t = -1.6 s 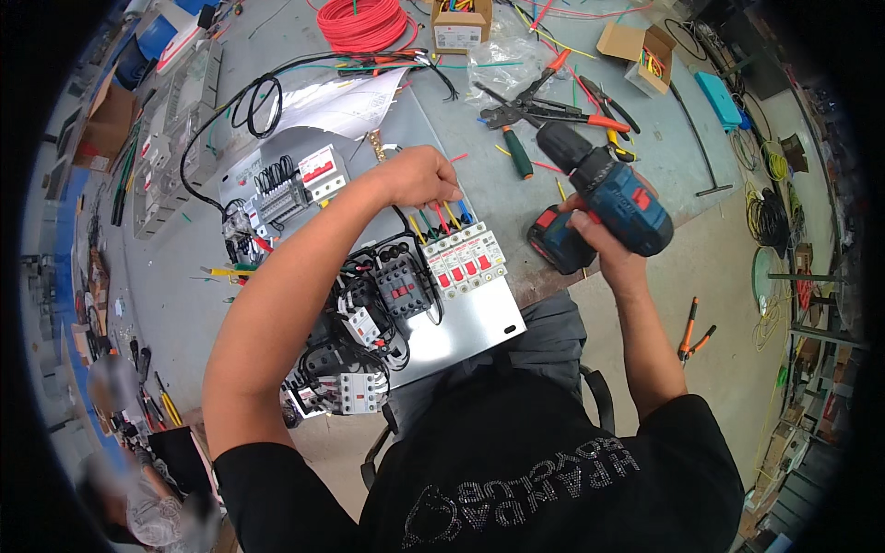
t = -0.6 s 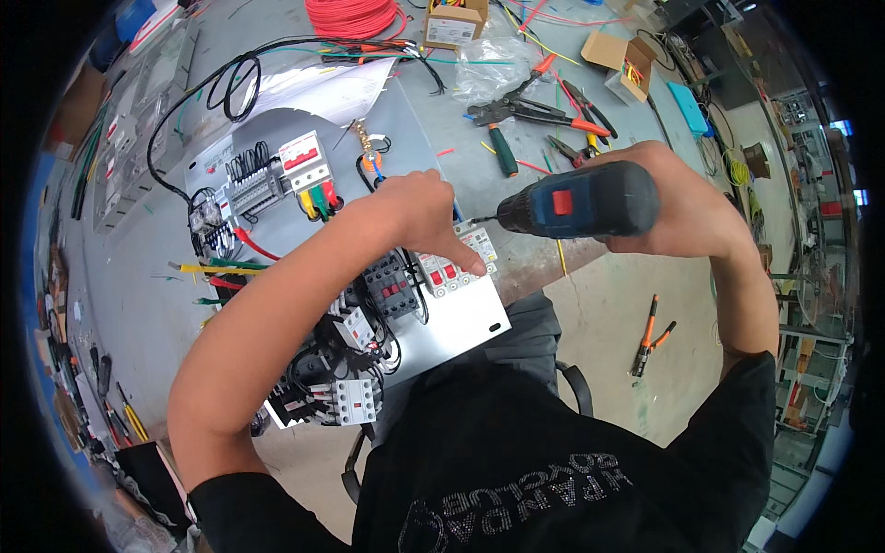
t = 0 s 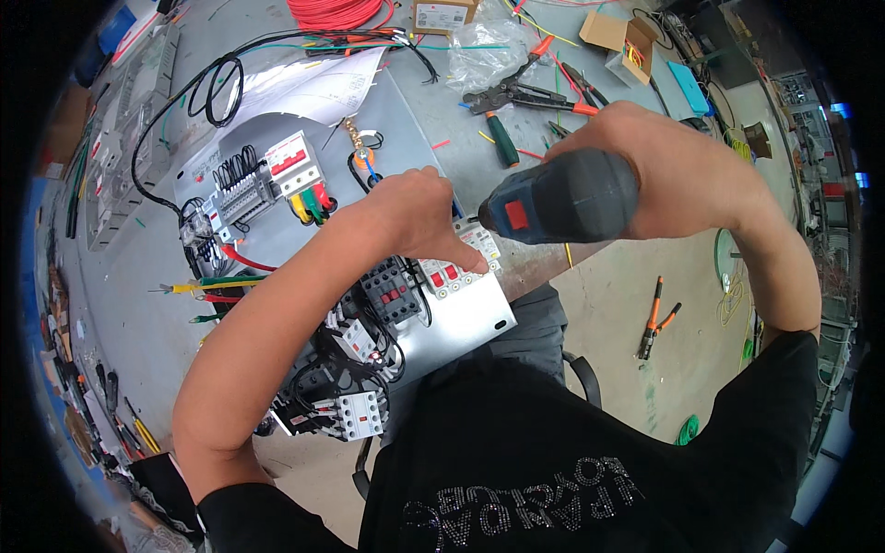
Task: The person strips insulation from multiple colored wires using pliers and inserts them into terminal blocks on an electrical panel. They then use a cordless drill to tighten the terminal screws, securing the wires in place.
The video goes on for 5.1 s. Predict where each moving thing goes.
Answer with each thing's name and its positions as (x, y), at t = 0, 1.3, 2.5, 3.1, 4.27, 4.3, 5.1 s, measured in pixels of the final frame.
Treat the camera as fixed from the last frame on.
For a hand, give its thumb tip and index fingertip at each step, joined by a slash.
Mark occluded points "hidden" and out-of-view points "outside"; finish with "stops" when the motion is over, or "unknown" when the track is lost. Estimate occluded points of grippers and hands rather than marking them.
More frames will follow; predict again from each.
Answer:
blue and black cordless drill: (564, 198) (540, 177) (551, 195) (556, 198) (523, 207) (525, 208) (527, 185)
left hand: (474, 272)/(424, 207) (426, 202)/(424, 199) (438, 201)/(425, 199) (440, 201)/(426, 198) (435, 197)/(426, 194) (433, 194)/(425, 194) (424, 200)/(421, 199)
right hand: (605, 210)/(575, 173) (595, 203)/(575, 177) (594, 225)/(549, 171) (601, 215)/(553, 157) (576, 224)/(541, 203) (578, 222)/(542, 201) (582, 218)/(568, 183)

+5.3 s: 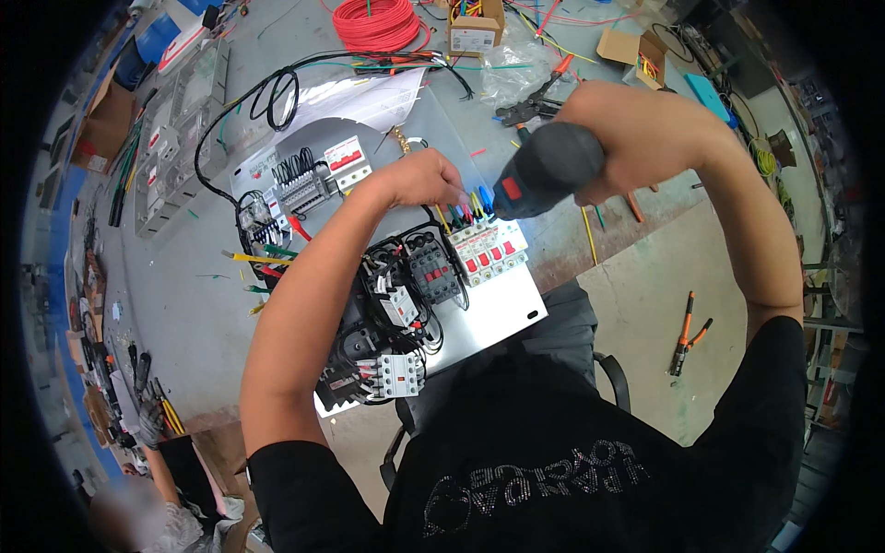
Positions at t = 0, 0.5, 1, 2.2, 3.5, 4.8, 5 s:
blue and black cordless drill: (548, 170) (569, 135) (560, 189) (555, 176) (530, 203) (518, 213) (519, 215)
left hand: (459, 200)/(457, 202) (463, 202)/(460, 203) (466, 205)/(459, 201) (451, 205)/(451, 199) (457, 207)/(455, 198) (444, 211)/(444, 211) (444, 212)/(445, 212)
right hand: (596, 191)/(577, 164) (623, 174)/(574, 119) (601, 214)/(555, 170) (599, 203)/(554, 157) (576, 217)/(512, 169) (558, 230)/(502, 189) (559, 231)/(495, 187)

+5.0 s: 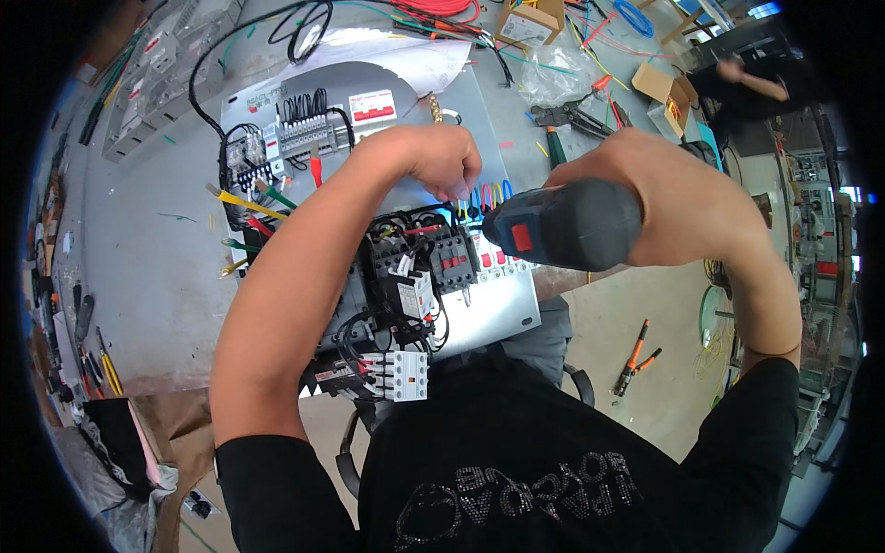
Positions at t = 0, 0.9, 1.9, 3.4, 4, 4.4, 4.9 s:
blue and black cordless drill: (567, 224) (760, 133) (654, 176) (658, 184) stops
left hand: (459, 197)/(458, 196) (445, 194)/(444, 190) (443, 290)/(436, 231) (461, 256)/(466, 217) (469, 263)/(473, 225) stops
right hand: (609, 251)/(558, 190) (709, 183)/(715, 122) (598, 166)/(621, 147) (455, 184)/(450, 178) (461, 185)/(455, 182) stops

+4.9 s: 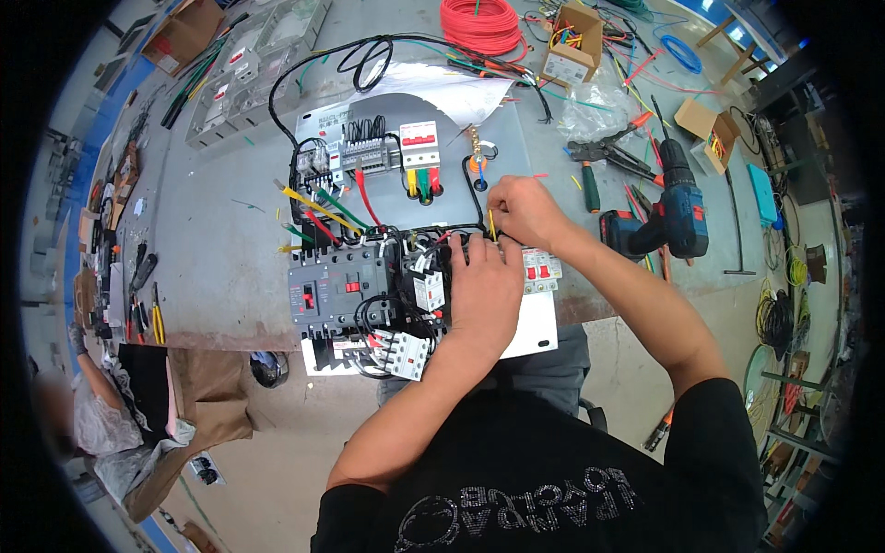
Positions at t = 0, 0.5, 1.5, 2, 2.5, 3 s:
left hand: (496, 287)/(501, 241) (494, 284)/(500, 237) (504, 284)/(502, 239) (511, 287)/(503, 234) (526, 289)/(521, 235) (524, 292)/(522, 238)
right hand: (499, 212)/(498, 210) (507, 204)/(499, 197) (506, 215)/(503, 199) (521, 213)/(512, 204) (521, 213)/(522, 208) (512, 223)/(514, 210)

